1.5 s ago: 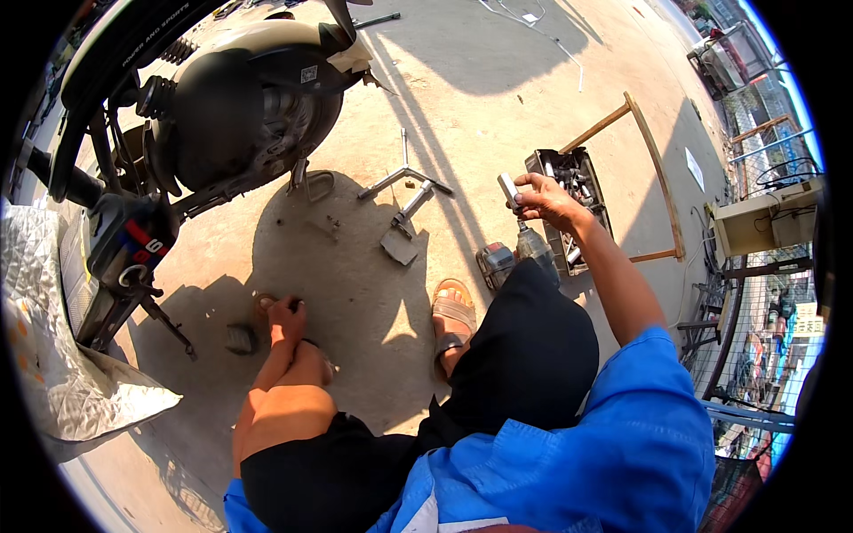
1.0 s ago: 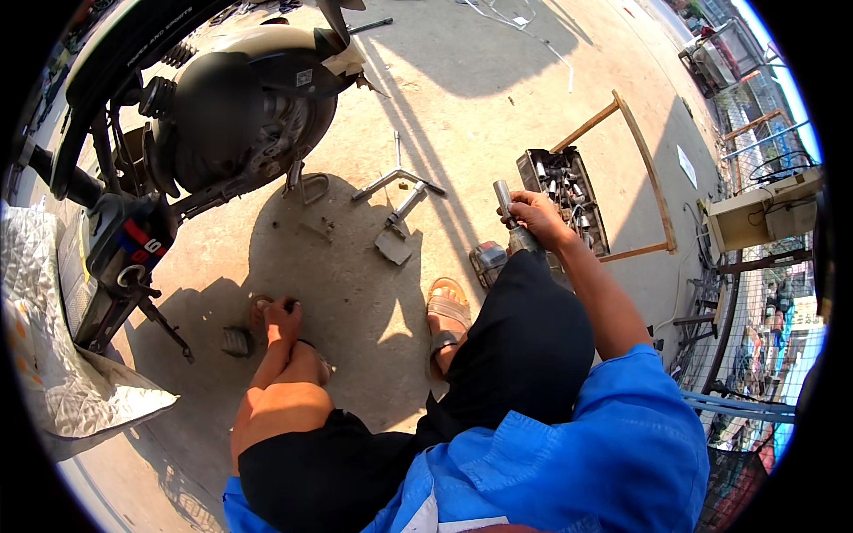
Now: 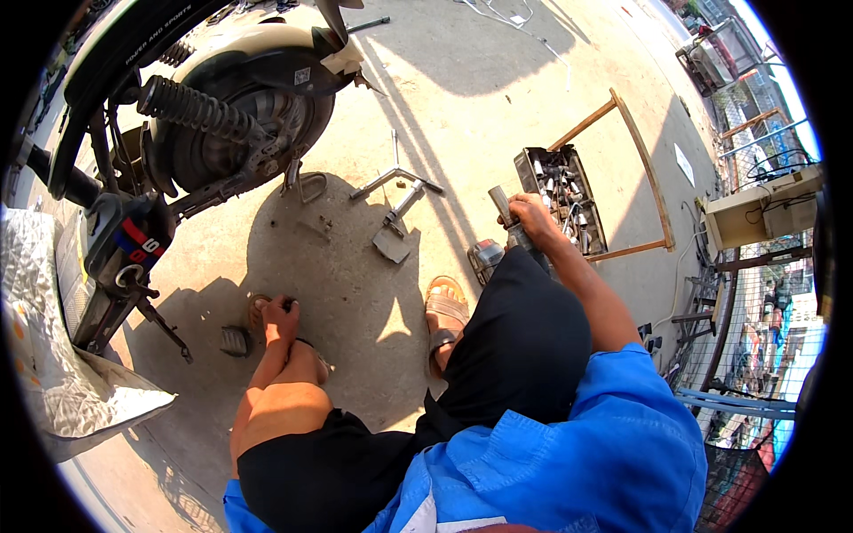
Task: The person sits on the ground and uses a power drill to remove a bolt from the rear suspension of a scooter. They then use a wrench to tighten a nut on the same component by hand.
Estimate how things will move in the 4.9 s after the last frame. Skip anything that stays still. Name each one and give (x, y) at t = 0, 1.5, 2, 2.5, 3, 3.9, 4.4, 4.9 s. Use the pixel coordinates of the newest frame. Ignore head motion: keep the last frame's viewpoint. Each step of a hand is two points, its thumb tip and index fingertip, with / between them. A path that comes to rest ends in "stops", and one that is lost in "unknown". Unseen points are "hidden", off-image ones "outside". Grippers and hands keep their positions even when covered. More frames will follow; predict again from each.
cordless impact wrench: (520, 237) (504, 238) (389, 200) (344, 200) (325, 225) (325, 227) (323, 226) (317, 225)
deep metal socket: (500, 201) (476, 204) (332, 168) (294, 171) (289, 177) (291, 176) (289, 175) (285, 172)
right hand: (511, 207)/(505, 216) (477, 260)/(479, 245) (376, 227)/(373, 216) (339, 225)/(340, 212) (334, 229)/(334, 223) (329, 238)/(329, 229) (331, 231)/(331, 229) (325, 228)/(328, 212)

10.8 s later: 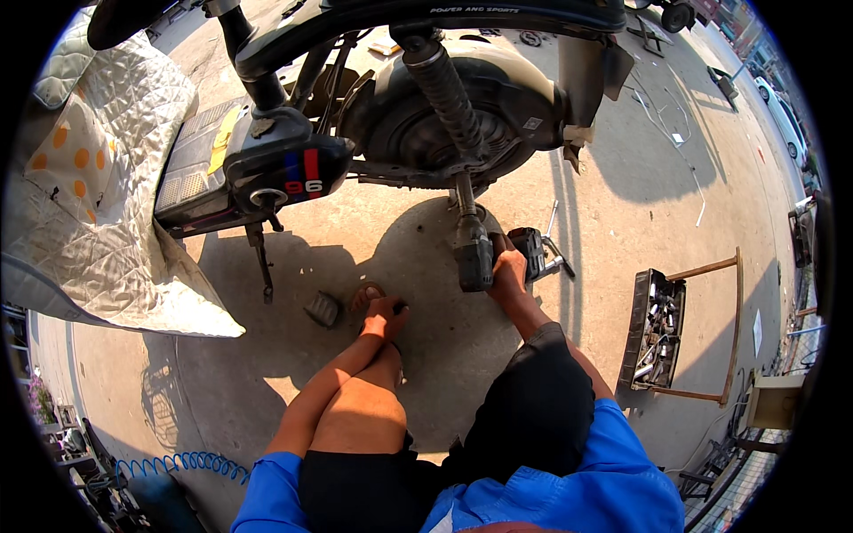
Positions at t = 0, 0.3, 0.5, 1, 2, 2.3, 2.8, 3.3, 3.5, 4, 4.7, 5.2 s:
cordless impact wrench: (473, 256) (477, 263) (491, 272) (565, 312) hidden hidden hidden hidden hidden hidden hidden hidden
deep metal socket: (464, 192) (464, 193) (466, 193) (466, 193) (466, 193) (461, 190) (537, 288) hidden hidden hidden hidden hidden
short silver socket wrench: (552, 266) (552, 266) (552, 266) (552, 266) (552, 266) (552, 266) (552, 266) (552, 266) (552, 266) (552, 266) (523, 277) (541, 283)
right hand: (476, 260)/(487, 234) (483, 263)/(492, 239) (496, 272)/(506, 247) (571, 324)/(582, 320) (579, 342)/(591, 338) (468, 209)/(463, 214) (539, 299)/(543, 306) (575, 345)/(583, 347) (568, 316)/(576, 317) (548, 273)/(543, 268) (529, 271)/(531, 267) (476, 256)/(472, 253)

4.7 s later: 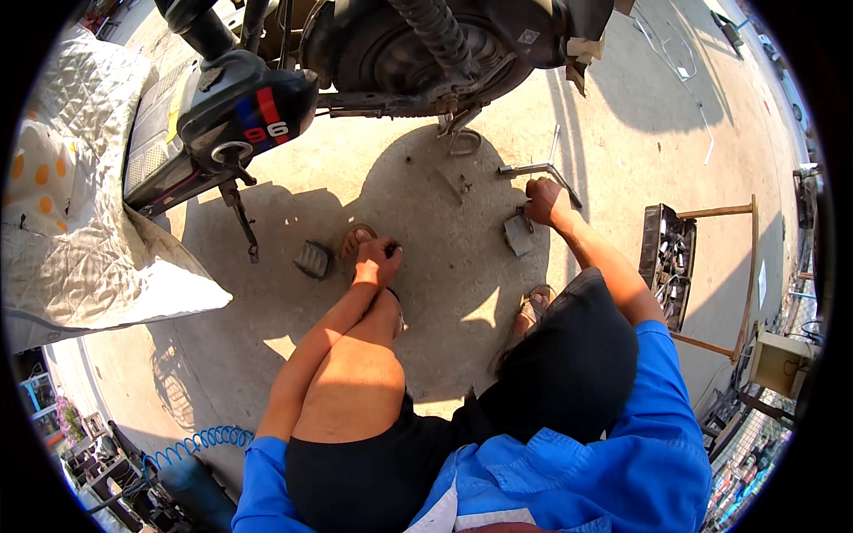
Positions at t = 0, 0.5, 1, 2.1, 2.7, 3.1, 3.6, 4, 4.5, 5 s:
flat gray metal plate: (518, 236) (518, 236) (518, 236) (515, 236) (495, 251) (630, 251) (605, 270) (604, 264) (613, 302) (581, 280)
short silver socket wrench: (526, 209) (545, 214) stops
left hand: (399, 249)/(395, 246) (400, 249)/(396, 245) (400, 249)/(396, 246) (398, 249)/(394, 245) (401, 249)/(396, 244) (369, 250)/(372, 246) (284, 218)/(294, 208) (377, 223)/(379, 211) (476, 210)/(467, 200) (466, 248)/(454, 239)
right hand: (532, 201)/(533, 197) (472, 186)/(468, 184) (478, 159)/(480, 162) (528, 227)/(533, 227) (508, 233)/(513, 230) (626, 190)/(629, 182) (610, 178)/(612, 159) (609, 193)/(602, 179) (612, 232)/(613, 225) (583, 216)/(586, 209)

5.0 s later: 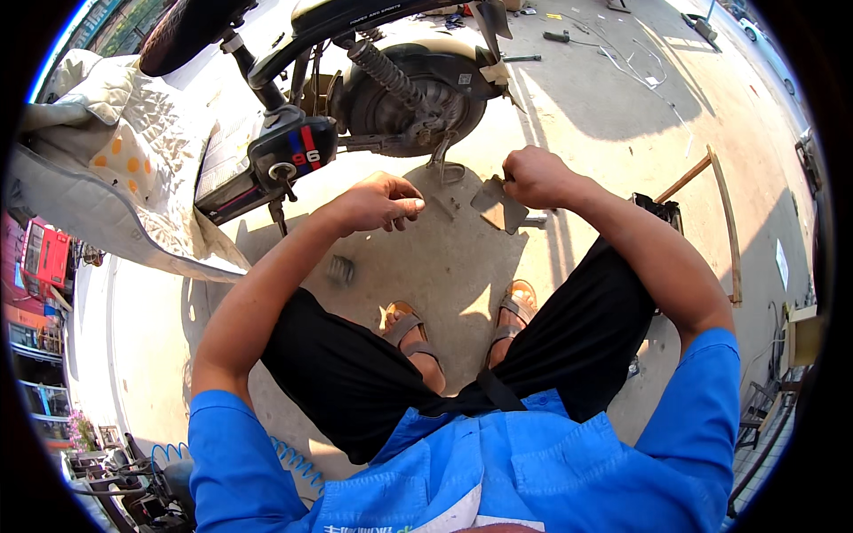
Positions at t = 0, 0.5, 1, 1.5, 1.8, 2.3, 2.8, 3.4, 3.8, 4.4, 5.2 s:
flat gray metal plate: (498, 205) (509, 168) (490, 149) (476, 128) (457, 125) (442, 161) (439, 169) (430, 153) (433, 147) stops
left hand: (421, 202)/(420, 206) (397, 162)/(399, 168) (415, 117)/(417, 118) (401, 107)/(405, 109) (411, 122)/(414, 124) (435, 155)/(438, 167) (432, 170)/(434, 178) (418, 159)/(423, 163) (423, 157)/(428, 159) stops
right hand: (516, 182)/(521, 179) (526, 152)/(533, 155) (512, 137)/(515, 138) (497, 117)/(504, 118) (478, 111)/(488, 112) (466, 151)/(468, 151) (452, 164)/(457, 159) (457, 133)/(457, 132) (450, 119)/(453, 122) (443, 113)/(448, 119) (442, 121)/(449, 132)

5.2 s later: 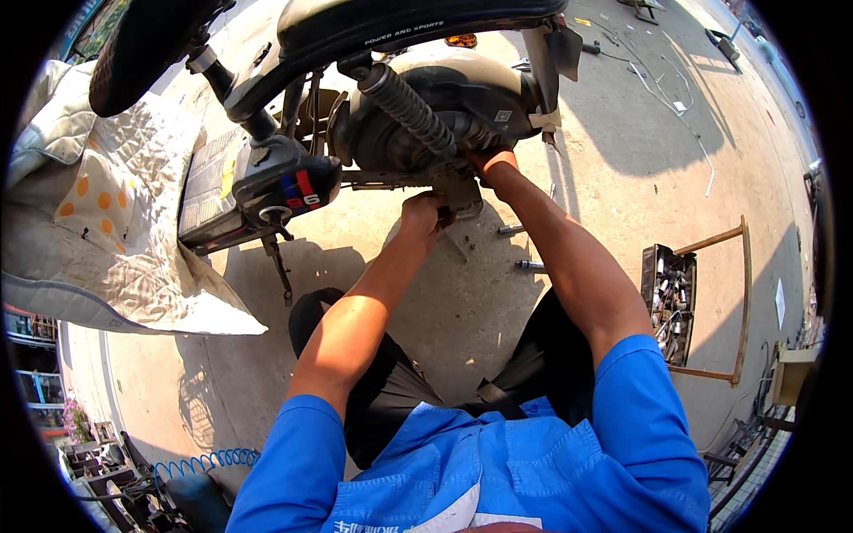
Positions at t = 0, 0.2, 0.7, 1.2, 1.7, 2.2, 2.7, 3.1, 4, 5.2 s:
right hand: (463, 150)/(469, 161) (464, 151)/(471, 161) (463, 151)/(470, 152) (466, 155)/(476, 155) (472, 169)/(479, 164) (466, 182)/(471, 174) (460, 180)/(468, 174) (458, 175)/(462, 171) (489, 165)/(492, 158) (453, 173)/(467, 175)

